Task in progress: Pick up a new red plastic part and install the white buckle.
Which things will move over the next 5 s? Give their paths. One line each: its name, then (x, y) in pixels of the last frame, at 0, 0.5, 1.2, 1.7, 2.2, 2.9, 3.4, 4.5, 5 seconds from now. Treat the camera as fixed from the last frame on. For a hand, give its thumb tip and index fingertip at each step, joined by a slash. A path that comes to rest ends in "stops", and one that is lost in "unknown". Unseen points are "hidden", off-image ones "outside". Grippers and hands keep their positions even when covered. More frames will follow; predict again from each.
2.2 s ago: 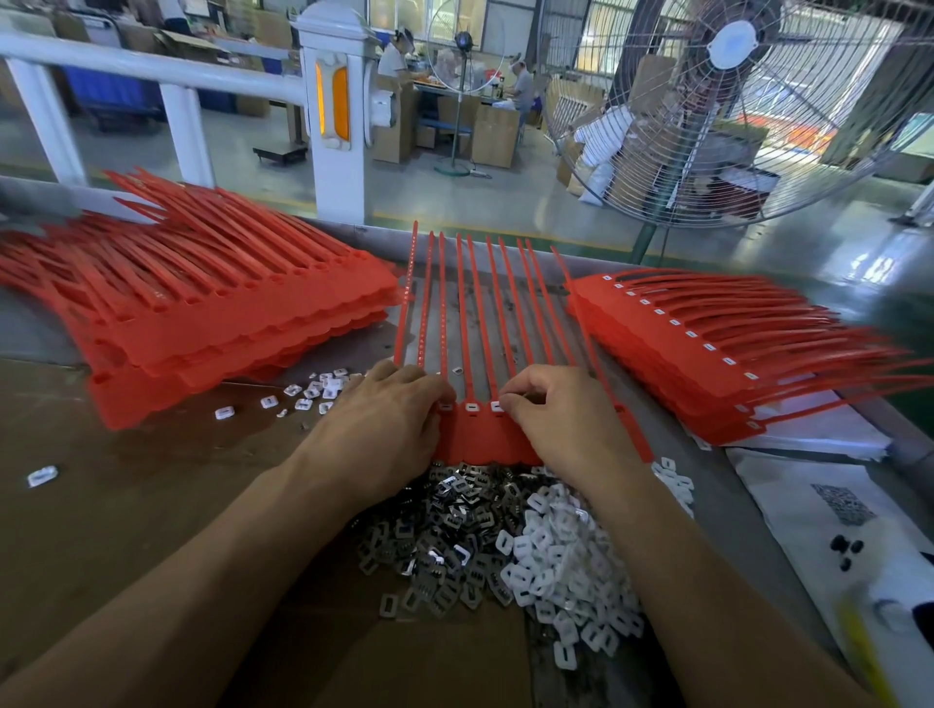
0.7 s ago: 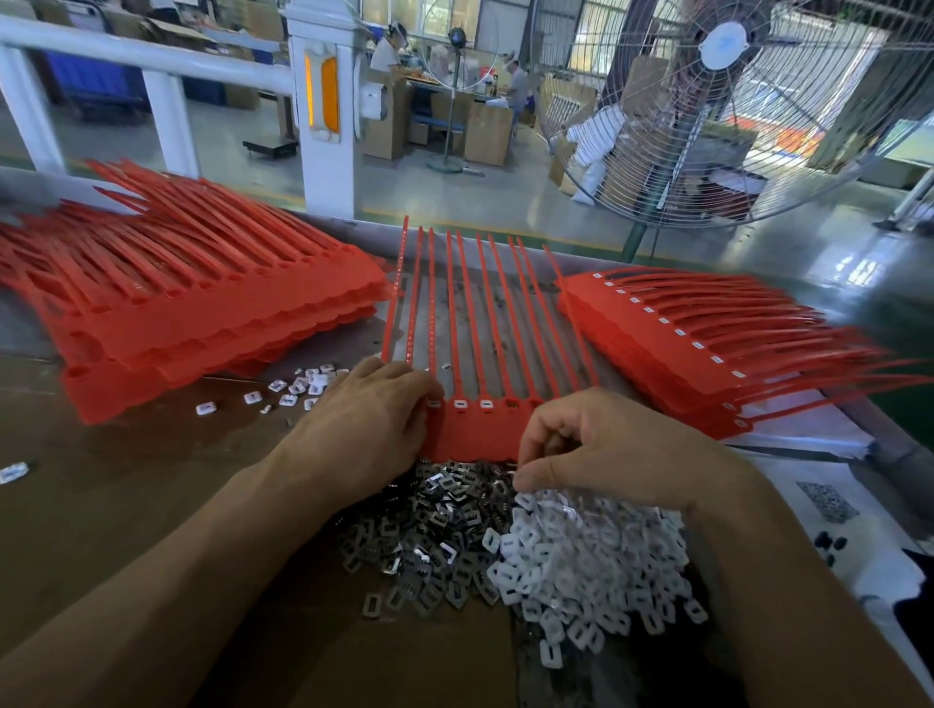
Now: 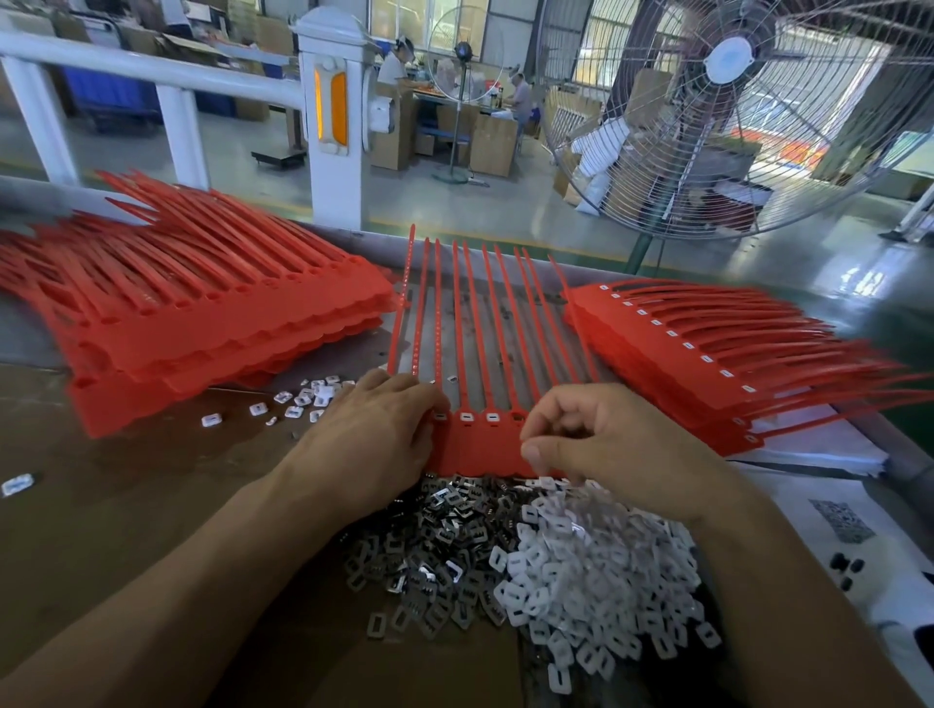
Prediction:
small white buckle: (525, 442) (527, 413) (521, 412) (516, 416) stops
right hand: (523, 449)/(525, 444) (524, 409)/(529, 413) (524, 395)/(523, 407) (515, 405)/(516, 408) (538, 421)/(507, 413) (534, 418)/(513, 409) (525, 437)/(507, 422) (549, 406)/(542, 412) (550, 403)/(544, 407)

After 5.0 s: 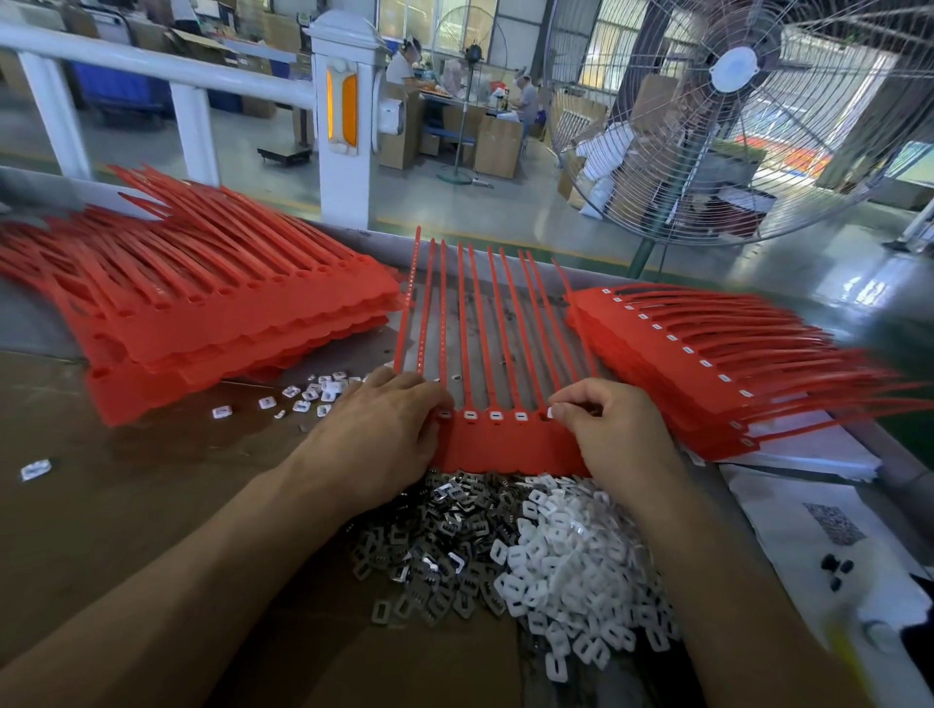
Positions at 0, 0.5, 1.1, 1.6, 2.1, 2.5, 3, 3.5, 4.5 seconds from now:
right hand: (553, 403)/(547, 407) (548, 404)/(539, 406) (553, 412)/(537, 399) (568, 413)/(542, 407) (562, 419)/(540, 425) (556, 424)/(548, 444) (549, 426)/(550, 435) (555, 423)/(538, 409) (523, 463)/(529, 468)

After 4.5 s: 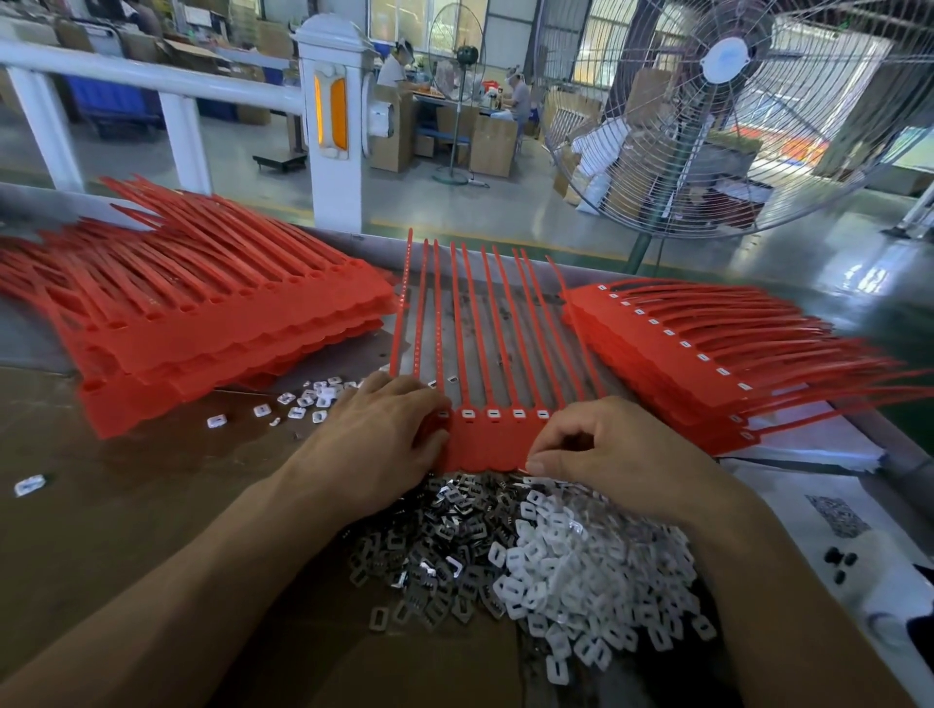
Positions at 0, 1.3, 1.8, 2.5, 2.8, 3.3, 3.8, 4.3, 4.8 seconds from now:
small white buckle: (525, 472) (562, 401) (574, 409) (565, 418) stops
right hand: (522, 462)/(528, 468) (570, 392)/(559, 400) (579, 395)/(578, 410) (565, 404)/(570, 412) (573, 409)/(563, 415) (588, 425)/(563, 421) (594, 430)/(562, 427) (568, 423)/(555, 411) (538, 515)/(533, 493)

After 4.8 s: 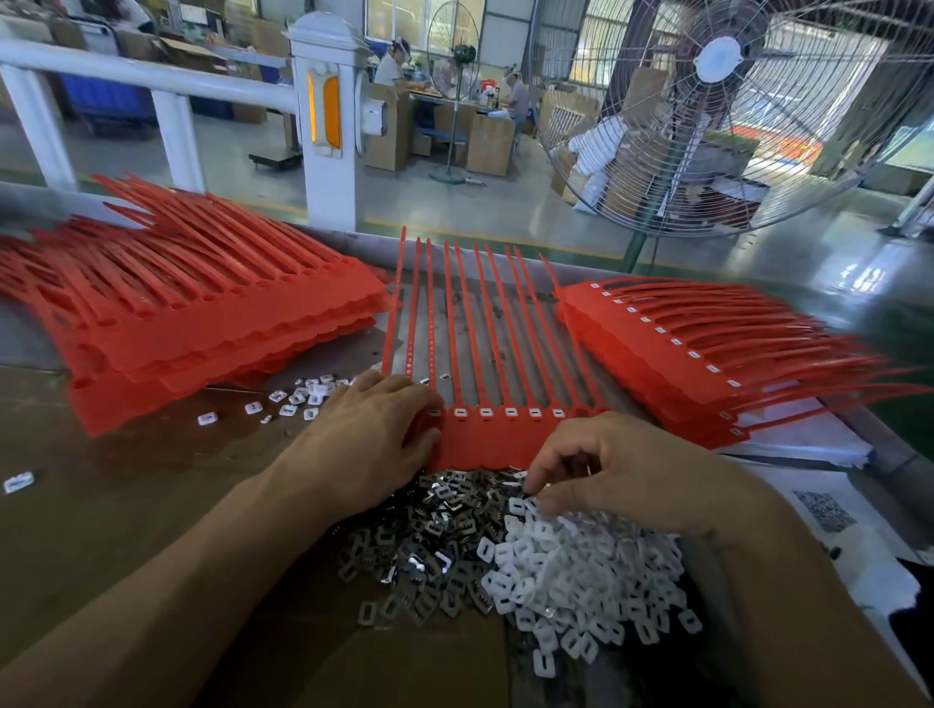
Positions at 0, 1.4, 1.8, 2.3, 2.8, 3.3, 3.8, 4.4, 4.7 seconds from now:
small white buckle: (530, 501) (594, 387) (601, 394) (581, 412) stops
right hand: (527, 511)/(522, 489) (598, 375)/(590, 380) (604, 388)/(591, 375) (586, 402)/(580, 394) (575, 407)/(572, 397) (574, 405)/(572, 398) (584, 407)/(577, 401) (606, 405)/(587, 390) (604, 414)/(577, 405)

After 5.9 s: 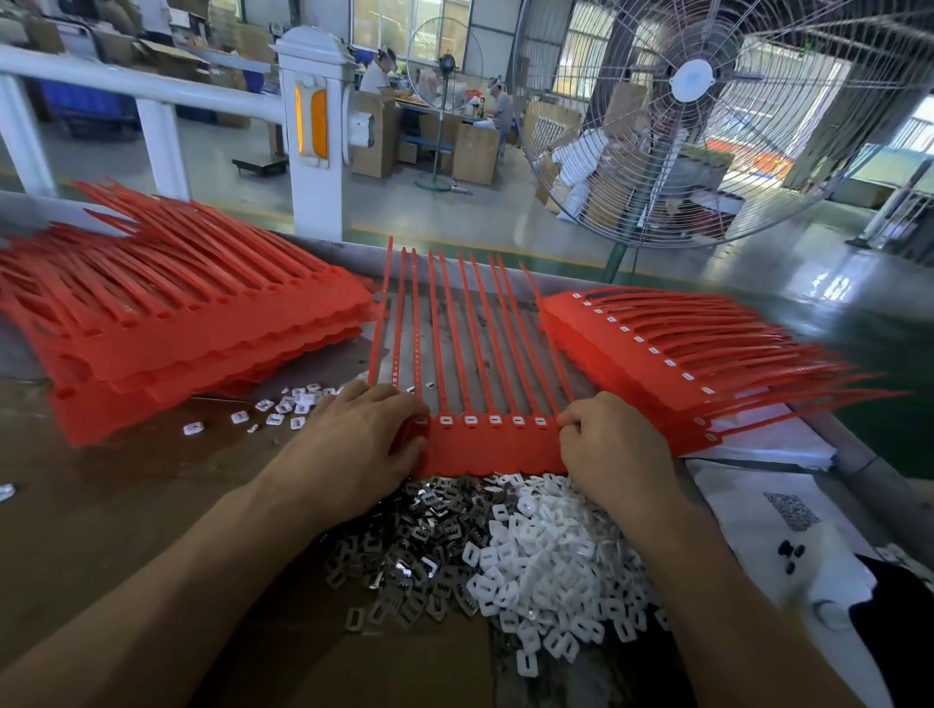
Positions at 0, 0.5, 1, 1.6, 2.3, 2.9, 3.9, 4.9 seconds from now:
small white buckle: hidden hidden (542, 484) (585, 408) (580, 421) (577, 423) (581, 421) (593, 385)
right hand: (576, 423)/(556, 430) (524, 457)/(530, 464) (534, 482)/(544, 478) (587, 402)/(581, 396) (586, 413)/(580, 408) (582, 414)/(573, 410) (596, 418)/(590, 434) (565, 390)/(558, 403)

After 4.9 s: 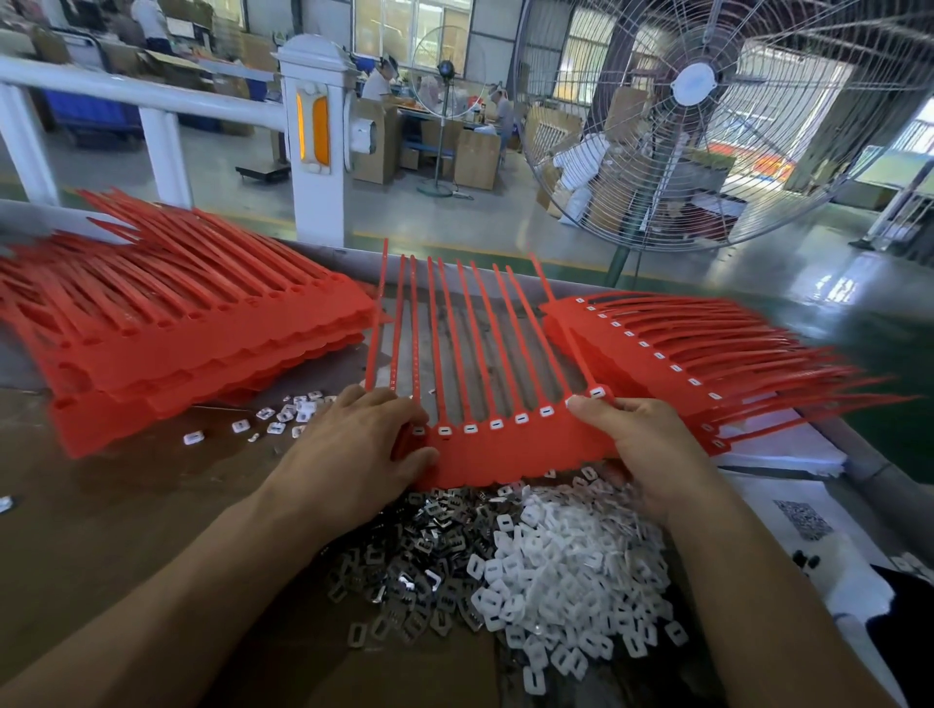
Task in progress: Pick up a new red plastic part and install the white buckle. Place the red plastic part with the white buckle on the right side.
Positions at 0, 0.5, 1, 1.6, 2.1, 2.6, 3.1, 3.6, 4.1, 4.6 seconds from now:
red plastic seal strip: (479, 441) (513, 390) (643, 346) stops
left hand: (441, 443)/(432, 411) (454, 444)/(452, 384) (441, 432)/(445, 398) (387, 360)/(380, 341) (306, 332)/(310, 324) (301, 325)/(307, 314) (292, 316)/(302, 306) (291, 329)/(307, 314) (266, 311)/(300, 317) (270, 318)/(298, 320)
right hand: (568, 396)/(561, 409) (612, 370)/(604, 397) (648, 378)/(653, 362) (630, 371)/(598, 389) (581, 377)/(558, 401) (570, 381)/(550, 409) (567, 386)/(547, 412) (561, 389)/(545, 414) (557, 391)/(540, 416) (551, 393)/(536, 421)

